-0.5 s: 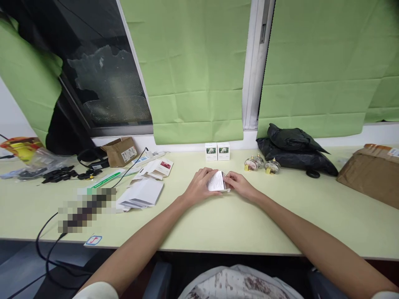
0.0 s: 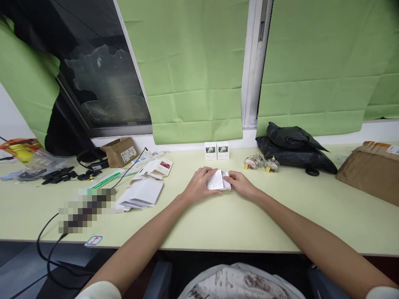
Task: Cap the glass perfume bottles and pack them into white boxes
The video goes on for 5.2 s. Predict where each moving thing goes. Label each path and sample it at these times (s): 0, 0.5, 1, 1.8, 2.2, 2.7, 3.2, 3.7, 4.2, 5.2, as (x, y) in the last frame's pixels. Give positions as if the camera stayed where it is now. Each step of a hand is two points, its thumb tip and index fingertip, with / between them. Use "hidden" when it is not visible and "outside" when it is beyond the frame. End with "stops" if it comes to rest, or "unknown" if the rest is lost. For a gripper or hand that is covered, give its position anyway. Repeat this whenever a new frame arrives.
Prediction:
white carton with pink flower print: (215, 180) (202, 176) (204, 167) (213, 167) (207, 164) (206, 164) (210, 168) (212, 172) (219, 166) (206, 168)
left hand: (221, 193)/(219, 170) (207, 185)/(204, 168) (199, 159)/(206, 161) (215, 172)/(214, 166) (208, 166)/(209, 162) (207, 166)/(206, 162) (208, 168)/(206, 164) (208, 168)/(209, 167) (213, 174)/(215, 169) (203, 170)/(196, 160)
right hand: (223, 177)/(228, 182) (243, 173)/(244, 177) (229, 172)/(229, 176) (233, 167)/(230, 168) (230, 171)/(224, 166) (226, 172)/(223, 175) (228, 170)/(227, 170) (226, 174)/(223, 169) (227, 171)/(228, 173) (230, 169)/(228, 173)

